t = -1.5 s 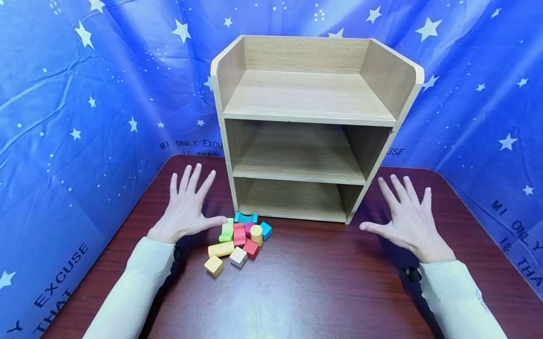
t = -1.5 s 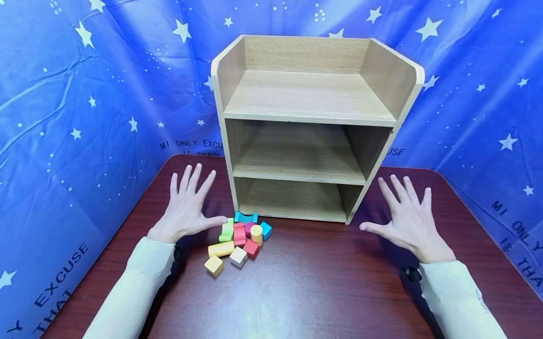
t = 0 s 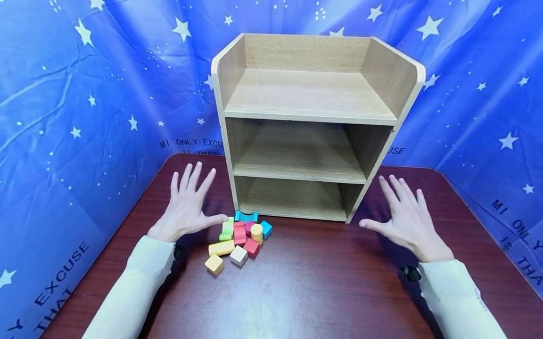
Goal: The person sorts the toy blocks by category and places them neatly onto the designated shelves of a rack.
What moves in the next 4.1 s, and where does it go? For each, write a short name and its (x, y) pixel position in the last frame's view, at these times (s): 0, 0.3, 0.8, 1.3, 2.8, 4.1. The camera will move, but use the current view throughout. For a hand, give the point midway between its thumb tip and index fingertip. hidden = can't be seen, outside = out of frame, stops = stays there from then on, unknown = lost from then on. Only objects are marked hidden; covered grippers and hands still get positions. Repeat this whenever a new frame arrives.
left hand: (222, 195) (223, 195) (225, 198) (227, 202) (236, 211) (255, 225)
right hand: (377, 201) (374, 200) (371, 196) (370, 190) (364, 195) (365, 195)

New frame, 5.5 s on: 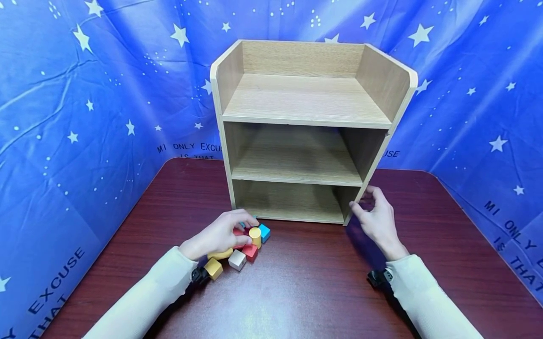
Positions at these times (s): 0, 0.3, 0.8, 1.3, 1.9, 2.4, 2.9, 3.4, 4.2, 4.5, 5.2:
yellow cylinder block: (255, 237) (255, 237) (255, 237) (255, 237) (255, 234) (255, 232) (254, 229) (255, 223) (260, 217) (263, 214) (271, 202)
left hand: (257, 235) (258, 236) (259, 237) (259, 238) (259, 233) (258, 231) (258, 228) (259, 222) (264, 216) (267, 212) (276, 199)

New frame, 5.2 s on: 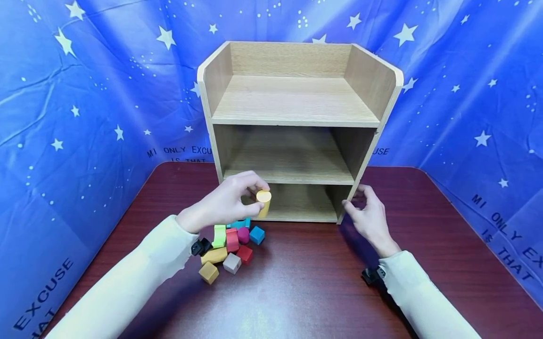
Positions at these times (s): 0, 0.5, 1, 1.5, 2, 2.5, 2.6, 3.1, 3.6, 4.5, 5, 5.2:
yellow cylinder block: (263, 203) (272, 193) (280, 185) (289, 177) (298, 167) (306, 158) (308, 156) (314, 141) (321, 126) (339, 105) (344, 102) (345, 101)
left hand: (267, 200) (278, 190) (285, 180) (294, 172) (304, 160) (313, 149) (314, 148) (321, 131) (328, 113) (347, 92) (352, 87) (353, 86)

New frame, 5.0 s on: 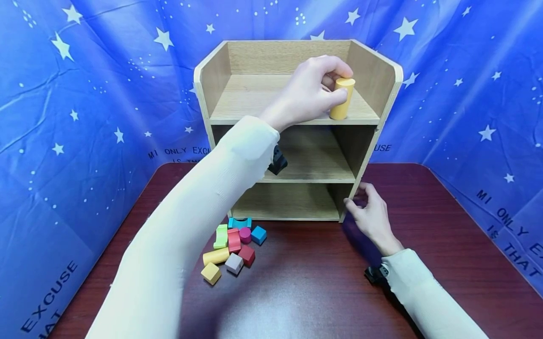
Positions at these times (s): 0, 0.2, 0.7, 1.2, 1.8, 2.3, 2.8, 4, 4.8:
left hand: (350, 84) (351, 83) (354, 82) (354, 81) (344, 79) (325, 89) (307, 102) (277, 136) (265, 179)

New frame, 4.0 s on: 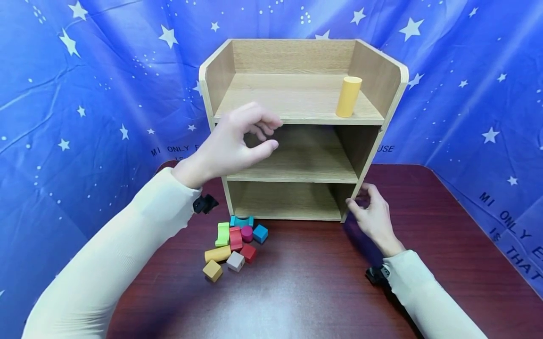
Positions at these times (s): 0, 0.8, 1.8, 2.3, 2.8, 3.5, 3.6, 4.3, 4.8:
left hand: (282, 136) (268, 179) (260, 204) (255, 213) (253, 221) (254, 230) (254, 230) (253, 234) (253, 236)

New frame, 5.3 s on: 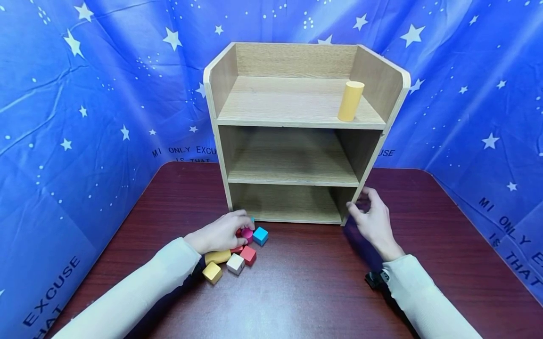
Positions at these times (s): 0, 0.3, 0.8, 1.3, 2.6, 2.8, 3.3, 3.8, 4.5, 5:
short magenta cylinder block: (248, 234) (248, 234) (247, 235) (248, 233) (256, 222) (257, 220) (258, 219) (259, 220) (260, 213) (265, 206)
left hand: (254, 238) (254, 238) (254, 238) (256, 236) (263, 224) (263, 222) (265, 221) (265, 221) (267, 215) (271, 208)

